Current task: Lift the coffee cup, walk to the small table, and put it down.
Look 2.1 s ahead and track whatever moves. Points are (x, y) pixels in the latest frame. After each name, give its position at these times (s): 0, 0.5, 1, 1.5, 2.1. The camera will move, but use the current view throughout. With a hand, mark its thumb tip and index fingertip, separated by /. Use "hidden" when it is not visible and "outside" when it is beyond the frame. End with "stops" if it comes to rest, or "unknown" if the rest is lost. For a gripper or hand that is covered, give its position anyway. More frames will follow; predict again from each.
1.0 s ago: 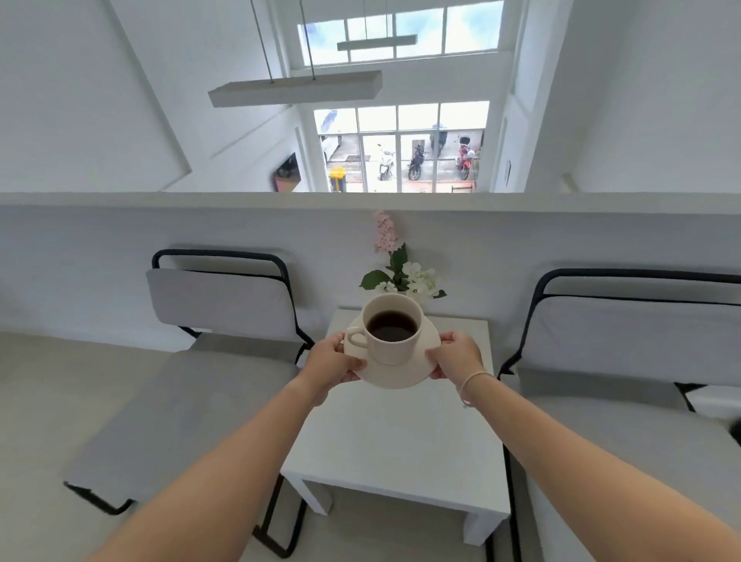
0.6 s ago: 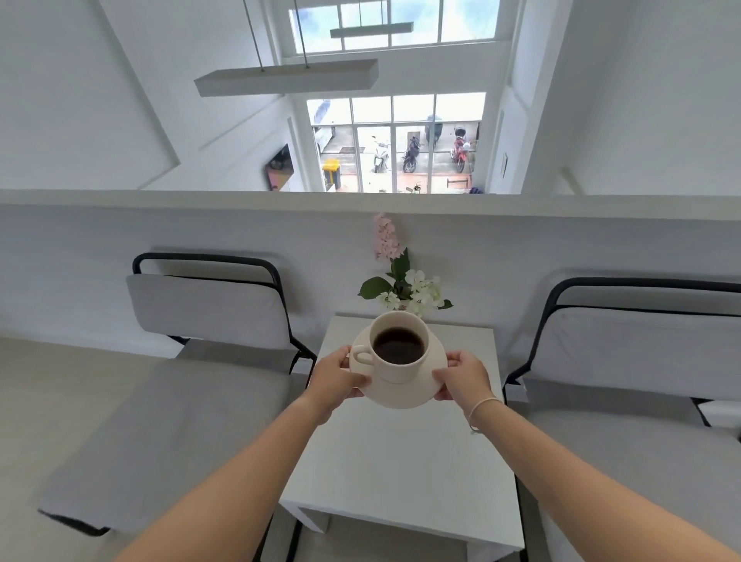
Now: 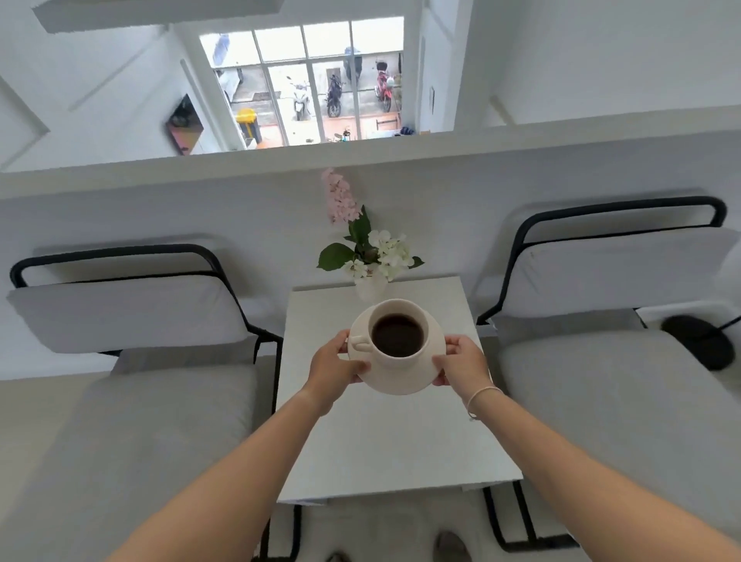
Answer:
white coffee cup with saucer: (397, 345) (396, 379) (394, 404) (392, 413) (392, 415)
left hand: (365, 364)/(370, 335) (368, 391)/(372, 368) (371, 419)/(373, 398) (372, 422)/(370, 405) (375, 421)/(372, 408)
right hand: (436, 361)/(436, 343) (430, 397)/(431, 379) (424, 417)/(423, 402) (421, 424)/(419, 410) (418, 421)/(420, 409)

